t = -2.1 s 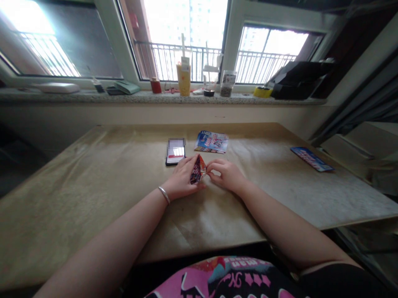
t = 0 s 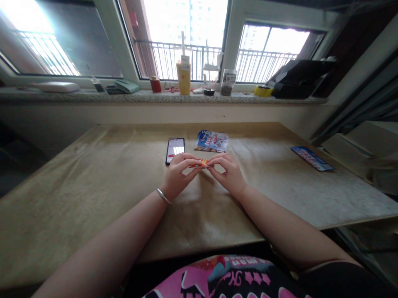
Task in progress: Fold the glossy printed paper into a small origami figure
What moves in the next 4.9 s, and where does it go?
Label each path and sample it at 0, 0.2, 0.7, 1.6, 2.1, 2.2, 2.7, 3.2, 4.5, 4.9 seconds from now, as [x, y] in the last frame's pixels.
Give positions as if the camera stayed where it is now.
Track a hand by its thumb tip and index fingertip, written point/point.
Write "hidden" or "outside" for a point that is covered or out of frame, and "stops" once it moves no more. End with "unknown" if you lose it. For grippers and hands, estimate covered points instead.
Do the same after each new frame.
left hand: [201, 169]/[202, 165] [201, 169]/[202, 167] [200, 168]/[200, 168] [201, 168]/[199, 170] [202, 170]/[200, 172] [203, 171]/[200, 173] [202, 170]/[199, 173] [202, 172]/[201, 175] [200, 171]/[198, 176] [201, 170]/[197, 173]

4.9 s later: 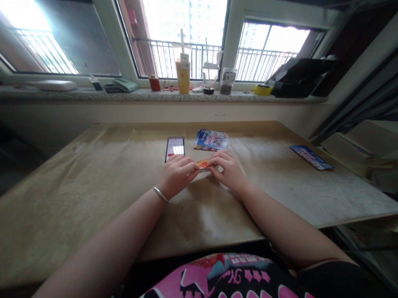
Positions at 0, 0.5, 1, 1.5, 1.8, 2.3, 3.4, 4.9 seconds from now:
red glossy printed folded paper: [203, 166] [202, 163] [202, 161] [201, 157] [201, 154] [201, 157] [205, 162] [206, 170]
left hand: [200, 169]/[196, 172] [194, 165]/[191, 168] [193, 165]/[192, 164] [195, 165]/[194, 165] [196, 167]/[197, 166] [193, 163]/[186, 152] [198, 174]/[200, 160] [201, 182]/[203, 171]
right hand: [210, 167]/[208, 168] [212, 164]/[208, 162] [214, 161]/[213, 162] [213, 160]/[212, 160] [212, 161]/[215, 160] [209, 165]/[213, 164] [212, 157]/[214, 153] [211, 171]/[208, 155]

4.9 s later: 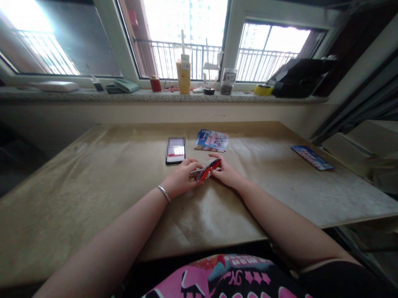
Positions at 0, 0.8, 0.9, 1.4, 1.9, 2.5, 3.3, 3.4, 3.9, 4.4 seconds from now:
red glossy printed folded paper: [206, 171] [203, 164] [203, 162] [203, 163] [203, 165] [203, 167] [202, 163] stops
left hand: [202, 182]/[204, 171] [198, 173]/[196, 158] [197, 171]/[194, 158] [194, 168]/[193, 165] [196, 166]/[198, 165] [202, 170]/[203, 168] [205, 170]/[201, 163] [205, 172]/[201, 163] [205, 174]/[202, 164] [206, 170]/[202, 165]
right hand: [212, 171]/[208, 156] [212, 168]/[211, 160] [212, 167]/[211, 160] [210, 168]/[208, 164] [209, 168]/[205, 166] [206, 169]/[202, 168] [204, 170]/[205, 163] stops

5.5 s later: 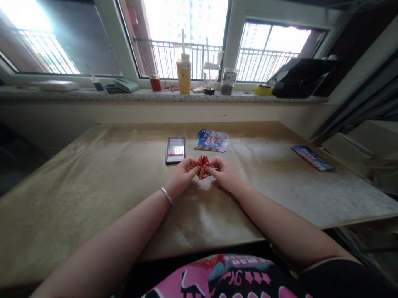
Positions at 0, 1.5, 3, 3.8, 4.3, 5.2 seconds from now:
left hand: [203, 168]/[198, 167] [204, 170]/[200, 169] [203, 172]/[200, 167] [203, 168]/[199, 163] [209, 172]/[207, 161] [204, 168]/[202, 160]

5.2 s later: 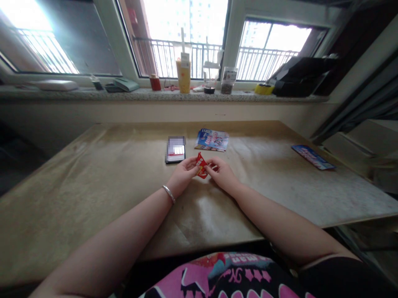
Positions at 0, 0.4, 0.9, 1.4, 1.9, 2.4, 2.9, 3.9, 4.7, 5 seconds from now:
left hand: [204, 167]/[202, 159] [203, 165]/[202, 159] [201, 170]/[200, 161] [200, 175]/[202, 176] [194, 177]/[204, 176] [192, 178]/[203, 176] [192, 178]/[203, 176] [199, 178]/[204, 174] [196, 177]/[199, 178] [196, 178]/[198, 181]
right hand: [204, 168]/[203, 167] [202, 168]/[203, 162] [204, 172]/[207, 168] [203, 177]/[206, 171] [203, 180]/[205, 171] [204, 175]/[200, 170] [205, 170]/[200, 163] [212, 173]/[209, 174] [211, 172]/[208, 164] [207, 177]/[207, 173]

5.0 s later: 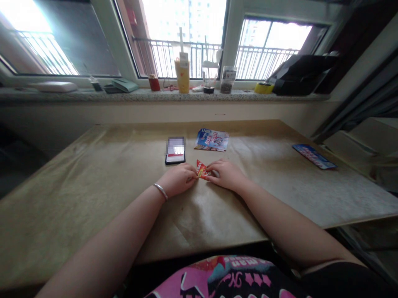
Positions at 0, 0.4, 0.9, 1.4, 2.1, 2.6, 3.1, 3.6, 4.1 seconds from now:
left hand: [195, 179]/[197, 182] [193, 177]/[199, 170] [195, 175]/[195, 176] [192, 172]/[193, 173] [188, 172]/[188, 175] [192, 174]/[192, 176] [192, 174]/[195, 173] [197, 175]/[199, 176] [192, 174]/[193, 176]

